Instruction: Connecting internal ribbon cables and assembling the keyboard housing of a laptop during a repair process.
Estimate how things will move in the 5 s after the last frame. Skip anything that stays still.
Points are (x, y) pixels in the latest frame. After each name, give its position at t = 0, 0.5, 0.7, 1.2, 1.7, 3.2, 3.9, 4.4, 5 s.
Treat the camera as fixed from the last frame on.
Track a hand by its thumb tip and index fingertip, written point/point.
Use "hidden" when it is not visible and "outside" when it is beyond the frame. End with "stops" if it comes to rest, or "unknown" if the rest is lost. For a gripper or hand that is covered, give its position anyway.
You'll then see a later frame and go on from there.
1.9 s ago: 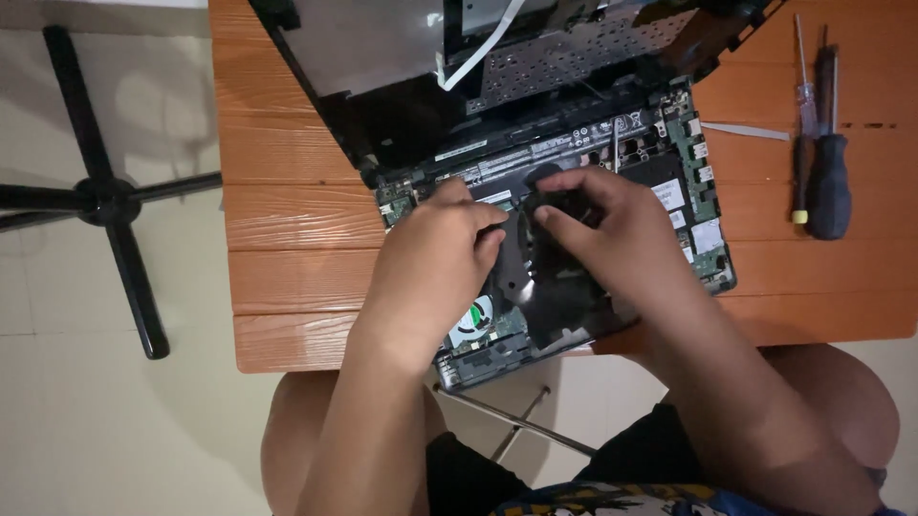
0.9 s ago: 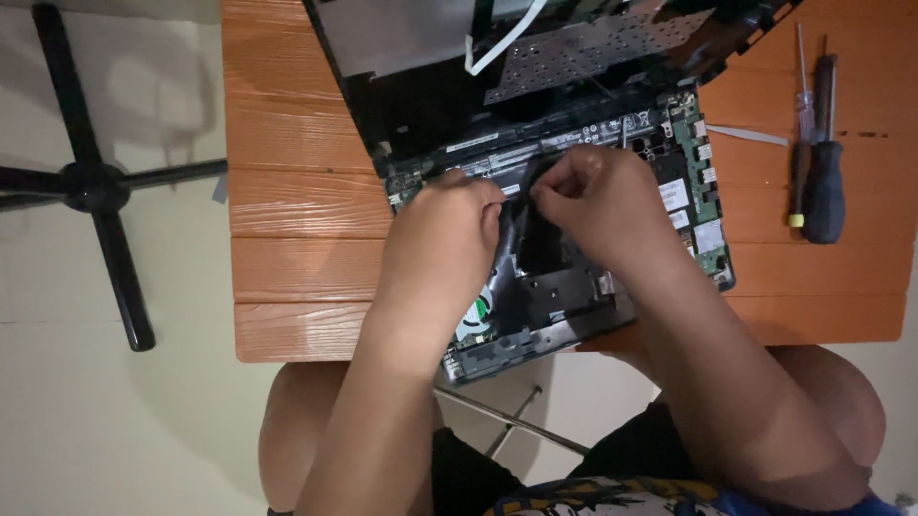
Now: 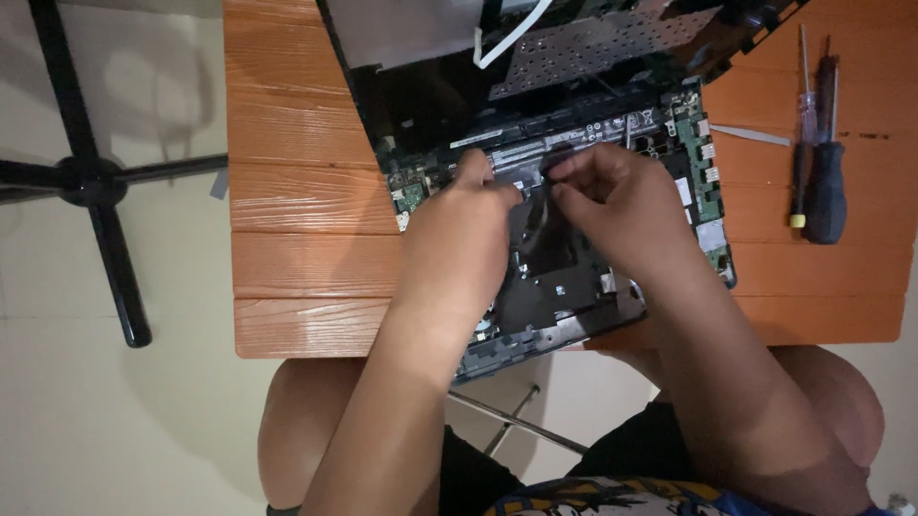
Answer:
black plastic insulating sheet: (536, 247) (535, 247) (536, 247) (530, 247) (511, 258) (523, 247) stops
small screwdriver with clear purple handle: (628, 140) (628, 140) (628, 140) (628, 140) (628, 140) (628, 196) (606, 246) (590, 253) (585, 257)
left hand: (494, 217)/(515, 210) (505, 221)/(516, 208) (505, 222)/(515, 208) (485, 198)/(492, 189) (497, 205)/(480, 199) (489, 198)/(477, 208) (492, 201)/(478, 214) stops
right hand: (561, 197)/(556, 180) (546, 192)/(547, 175) (550, 194)/(549, 181) (550, 186)/(554, 177) (518, 259)/(523, 206) (627, 228)/(612, 204) (621, 290)/(605, 266) (585, 284)/(577, 265) (575, 290)/(571, 270)

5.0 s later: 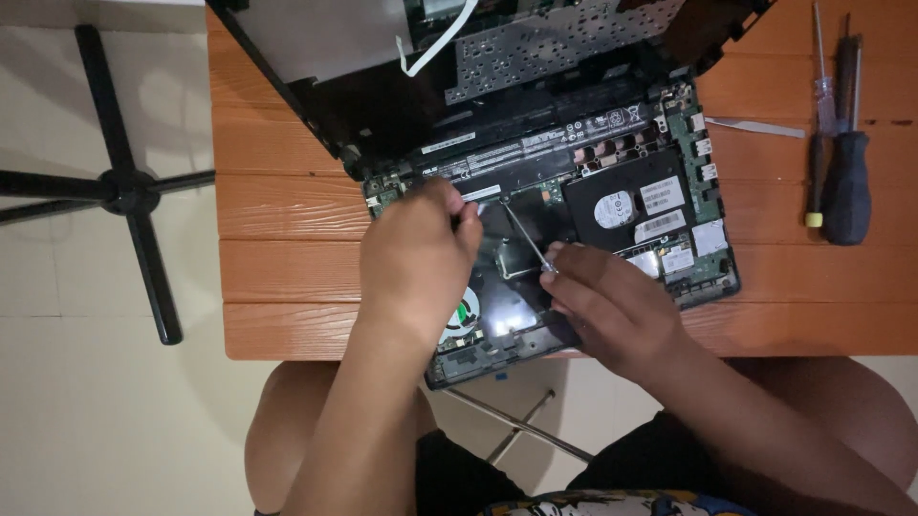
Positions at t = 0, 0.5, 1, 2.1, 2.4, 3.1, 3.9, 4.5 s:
black plastic insulating sheet: (502, 255) (508, 253) (510, 249) (490, 259) (478, 259) stops
small screwdriver with clear purple handle: (549, 265) (548, 266) (551, 263) (544, 263) (537, 267) (534, 270) (511, 290) (529, 285)
left hand: (470, 213)/(459, 218) (442, 216)/(486, 202) (469, 231)/(490, 214) (440, 243)/(443, 208) (423, 227)/(439, 221) (438, 231)/(444, 215) (430, 227)/(452, 235) (443, 236)/(452, 242)
right hand: (550, 298)/(542, 278) (551, 296)/(545, 278) (555, 292)/(546, 272) (555, 296)/(547, 273) (555, 301)/(543, 279) (547, 299)/(533, 282) (528, 319)/(511, 302) (546, 311)/(531, 294)

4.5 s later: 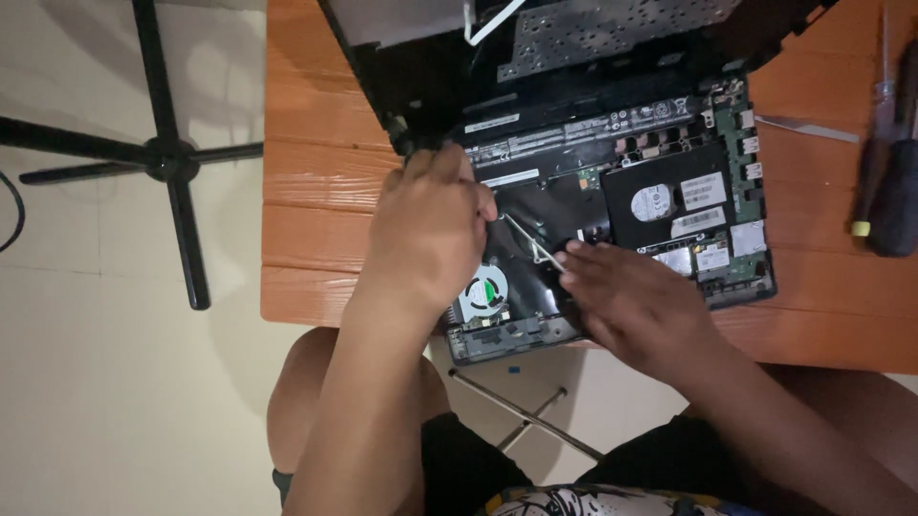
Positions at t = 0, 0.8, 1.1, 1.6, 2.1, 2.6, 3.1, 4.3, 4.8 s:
black plastic insulating sheet: (514, 239) (515, 239) (519, 236) (519, 234) (518, 232) (518, 230) (523, 228) (531, 229) (533, 229)
small screwdriver with clear purple handle: (562, 267) (709, 201) (713, 202) (739, 187) (754, 189) (746, 195) (726, 200) (635, 184) (628, 183)
left hand: (478, 215)/(486, 222) (638, 307)/(578, 210) (653, 310)/(588, 207) (672, 357)/(619, 252) (640, 353)/(573, 262) (635, 332)/(568, 246) (574, 262)/(565, 227) (531, 222)/(546, 174) (531, 210)/(537, 180)
right hand: (574, 297)/(561, 279) (719, 225)/(739, 207) (723, 224)/(735, 209) (785, 181)/(764, 180) (803, 180)/(784, 183) (797, 184)/(773, 193) (783, 195)/(751, 195) (592, 217)/(607, 208) (588, 215)/(602, 212)

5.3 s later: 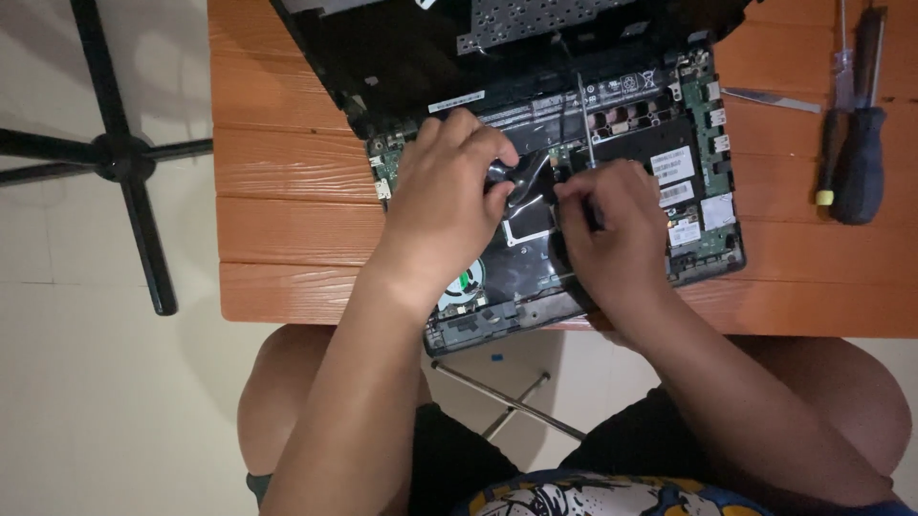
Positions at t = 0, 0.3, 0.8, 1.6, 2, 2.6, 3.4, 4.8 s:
small screwdriver with clear purple handle: (592, 161) (593, 160) (593, 160) (797, 147) (798, 151) (730, 172) (593, 230) (597, 227)
left hand: (504, 187)/(510, 159) (506, 196)/(510, 163) (504, 190)/(508, 166) (524, 259)/(548, 190) (596, 269)/(565, 190) (618, 299)/(570, 212) (632, 365)/(588, 279) (564, 292)/(503, 209)
right hand: (571, 190)/(562, 197) (572, 187)/(564, 194) (565, 182)/(565, 193) (764, 179)/(758, 173) (767, 181)/(763, 179) (715, 204)/(697, 191) (592, 271)/(579, 245) (605, 275)/(577, 235)

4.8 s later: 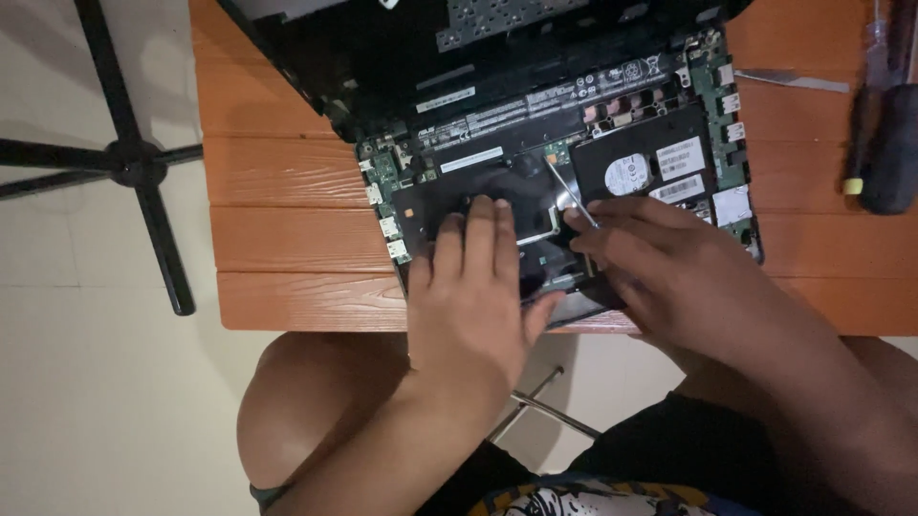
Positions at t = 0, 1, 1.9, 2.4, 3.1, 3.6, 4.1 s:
small screwdriver with clear purple handle: (594, 224) (600, 220) (599, 218) (596, 217) (638, 188) (585, 190) (604, 176)
left hand: (562, 291)/(497, 207) (594, 293)/(531, 191) (586, 305)/(540, 200) (477, 226)/(465, 164) (506, 269)/(506, 199) (495, 258)/(506, 197) (504, 240)/(502, 194)
right hand: (604, 274)/(573, 233) (618, 269)/(581, 236) (618, 266)/(579, 235) (615, 270)/(576, 235) (634, 224)/(605, 193) (597, 245)/(563, 199) (574, 226)/(578, 182)

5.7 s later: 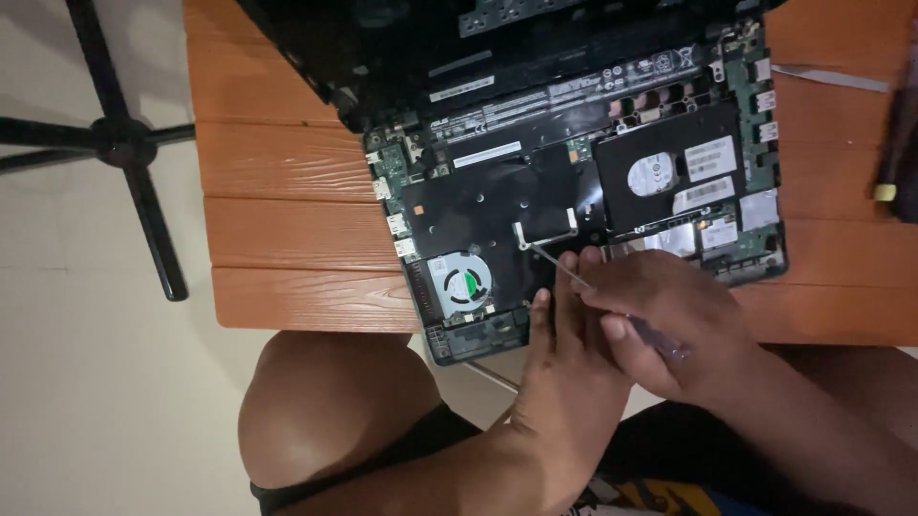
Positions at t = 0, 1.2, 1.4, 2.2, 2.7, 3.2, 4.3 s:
small screwdriver with clear purple handle: (600, 295) (835, 195) (815, 209) (759, 292) (684, 256) (685, 232) (671, 219)
left hand: (612, 331)/(611, 271) (560, 301)/(549, 227) (543, 303)/(549, 223) (529, 311)/(554, 223) (528, 312)/(554, 223) (532, 314)/(555, 222) (538, 316)/(556, 224)
right hand: (615, 319)/(589, 293) (864, 258)/(845, 217) (910, 235)/(830, 212) (730, 282)/(695, 304) (672, 248)/(637, 285) (689, 210)/(649, 253) (679, 176)/(646, 226)

